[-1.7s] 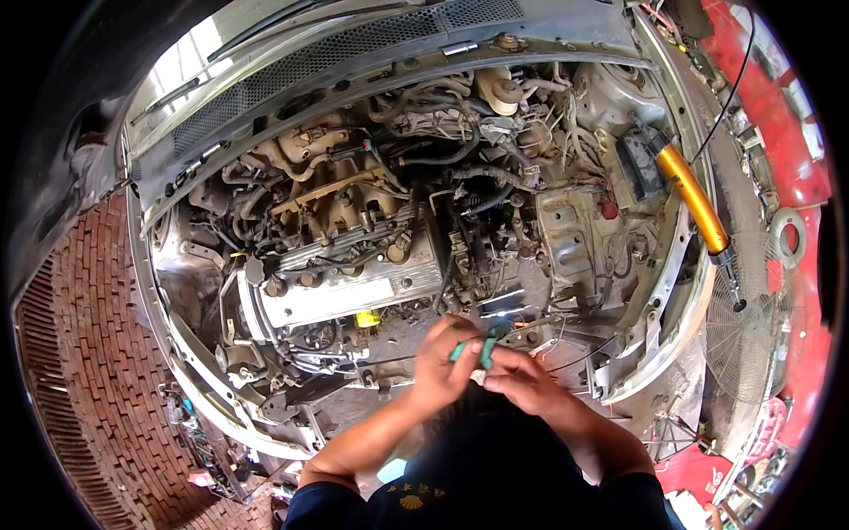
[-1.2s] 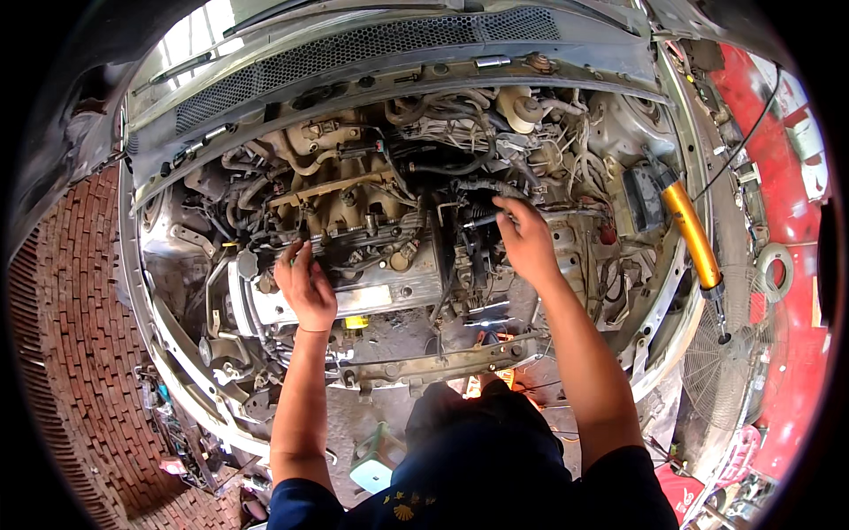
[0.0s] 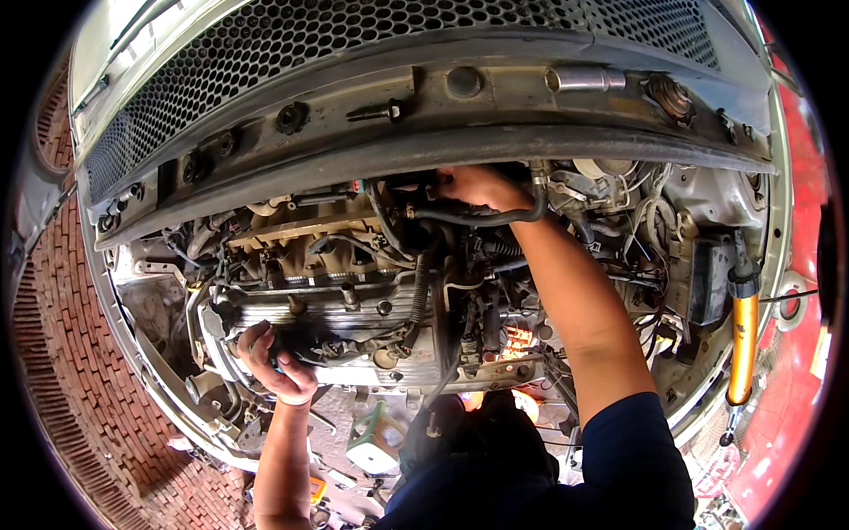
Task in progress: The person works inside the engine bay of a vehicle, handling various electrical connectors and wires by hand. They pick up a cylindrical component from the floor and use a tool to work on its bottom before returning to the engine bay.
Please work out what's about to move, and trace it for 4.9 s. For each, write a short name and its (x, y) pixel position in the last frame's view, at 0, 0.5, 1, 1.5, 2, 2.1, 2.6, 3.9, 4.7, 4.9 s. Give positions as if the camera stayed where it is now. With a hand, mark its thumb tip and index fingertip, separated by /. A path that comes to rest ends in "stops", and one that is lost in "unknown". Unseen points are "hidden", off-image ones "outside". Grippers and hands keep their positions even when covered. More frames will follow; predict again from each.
right hand: (434, 194)/(439, 188) (464, 182)/(460, 180) (460, 176)/(465, 182) (490, 201)/(494, 194) (500, 224)/(518, 201) (500, 244)/(517, 218) (526, 342)/(529, 328) (502, 243)/(511, 228) (499, 261)/(511, 256) (512, 262)/(525, 255)

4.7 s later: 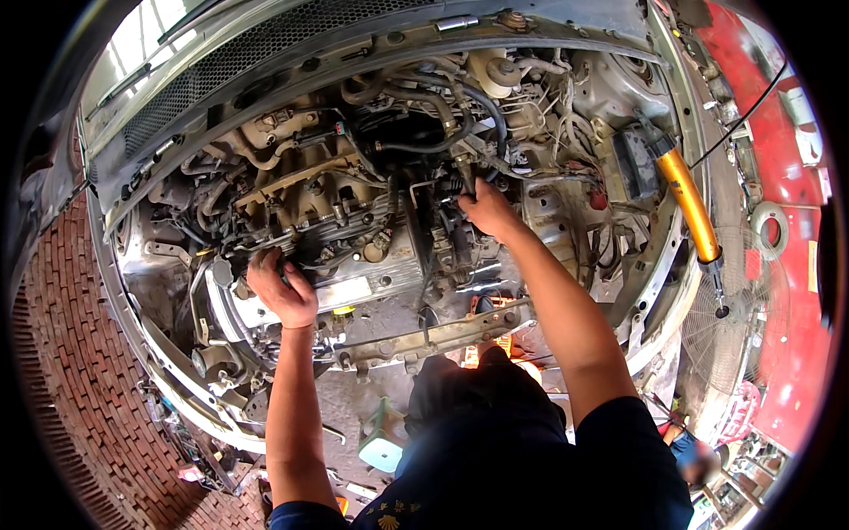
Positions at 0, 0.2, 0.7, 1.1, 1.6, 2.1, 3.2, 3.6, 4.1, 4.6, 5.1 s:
green-handled screwdriver: (281, 270) (281, 271) (281, 271) (281, 271) (278, 270) (281, 268) (391, 419) (400, 500) (390, 502) (382, 504) (339, 511)
dusty black wiring harness: (466, 170) (470, 169) (499, 159) (474, 168) (476, 163) (476, 163) hidden hidden hidden hidden hidden
right hand: (459, 197)/(470, 195) (470, 194)/(480, 190) (492, 172)/(508, 163) (467, 185)/(488, 175) (420, 163)/(423, 142) (393, 81)/(390, 81) (438, 405)/(428, 398) (370, 436)/(367, 435) (309, 488)/(312, 486) (249, 492)/(254, 491) (214, 467)/(219, 467)

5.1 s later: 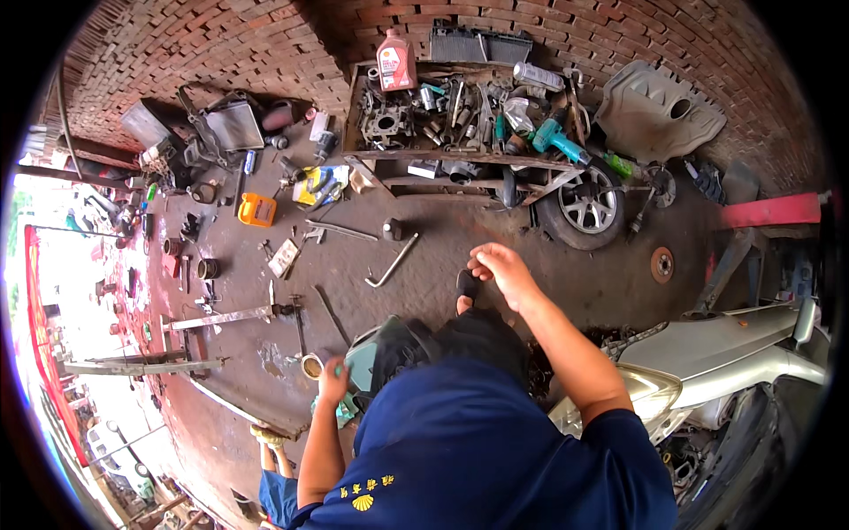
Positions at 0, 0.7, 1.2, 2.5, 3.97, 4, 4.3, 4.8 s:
green-handled screwdriver: (338, 371) (324, 358) (361, 378) (348, 372) (301, 339) (303, 338) (313, 336) (319, 337)
left hand: (345, 369)/(342, 363) (325, 356)/(323, 354) (361, 374)/(360, 370) (348, 369)/(349, 372) (303, 333)/(308, 339) (305, 331)/(309, 337) (314, 330)/(318, 334) (321, 330)/(328, 337)
right hand: (479, 254)/(472, 256) (545, 252)/(547, 257) (449, 216)/(452, 217) (308, 182)/(314, 182) (335, 143)/(334, 144) (333, 143)/(332, 144) (324, 155)/(329, 148) (315, 167)/(330, 153)

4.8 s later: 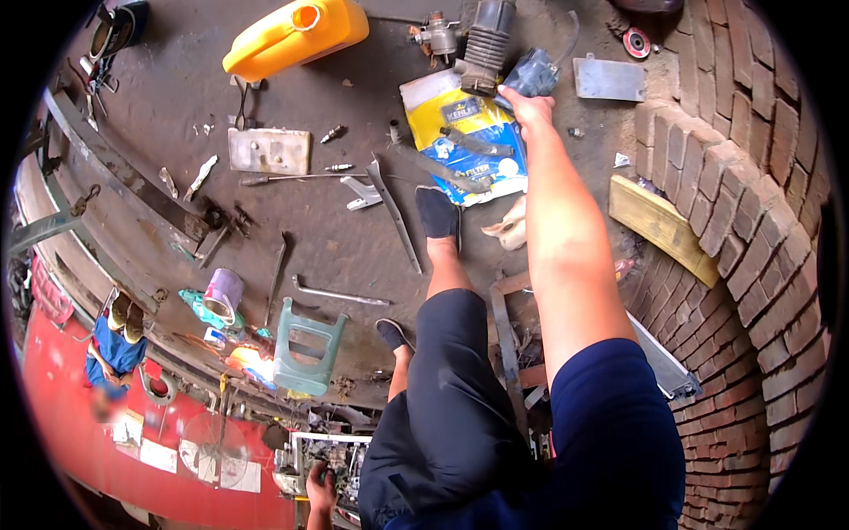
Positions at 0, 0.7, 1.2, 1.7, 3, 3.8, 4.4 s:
green-handled screwdriver: (322, 476) outside outside hidden (350, 515) (348, 522) (354, 526)
black cylindrical canister with hose: (531, 77) (358, 485) outside outside (336, 515) (340, 513) (344, 514)
left hand: (330, 476)/(326, 468) (330, 515)/(320, 502) outside outside (345, 509)/(348, 505) (345, 517)/(350, 515) (352, 520)/(355, 519)
right hand: (495, 88)/(535, 99) outside/(344, 440) outside outside (339, 525)/(332, 522) (331, 519)/(335, 508) (334, 514)/(339, 511)

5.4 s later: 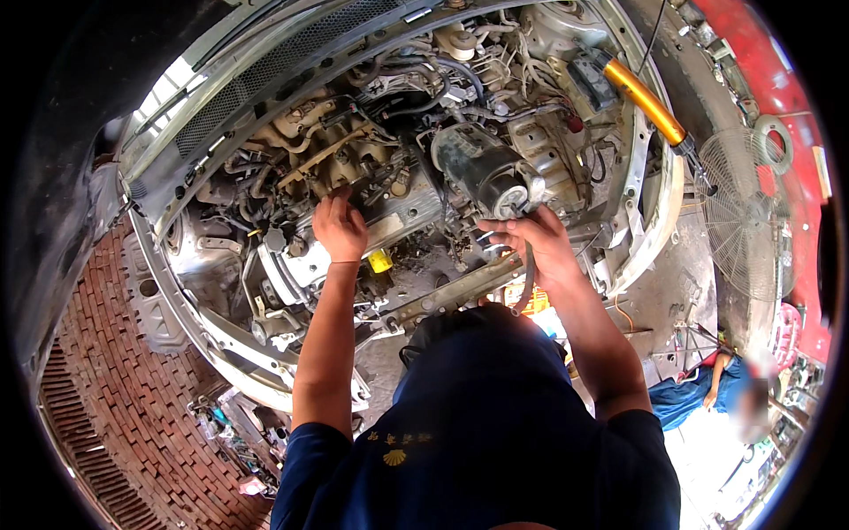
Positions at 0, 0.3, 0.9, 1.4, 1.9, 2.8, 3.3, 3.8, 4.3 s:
green-handled screwdriver: (403, 226) (394, 225) (419, 275) (437, 311) (437, 311) (437, 311) (437, 311) (437, 311) (418, 343)
black cylindrical canister with hose: (483, 170) (473, 184) (470, 240) (473, 247) (466, 251) (492, 266) (501, 281) (507, 232) (501, 209)
left hand: (348, 210)/(350, 190) (408, 212)/(368, 173) (468, 261)/(443, 191) (478, 285)/(451, 221) (472, 295)/(460, 240) (481, 282)/(497, 221) (480, 299)/(510, 246) (417, 264)/(406, 242) (432, 344)/(443, 334)
right hand: (512, 221)/(506, 204) (508, 239)/(498, 214) (511, 273)/(513, 298) (517, 273)/(537, 269) (497, 278)/(516, 268) (533, 283)/(516, 296) (533, 269)/(506, 291) (547, 248)/(522, 256) (549, 224)/(523, 230)

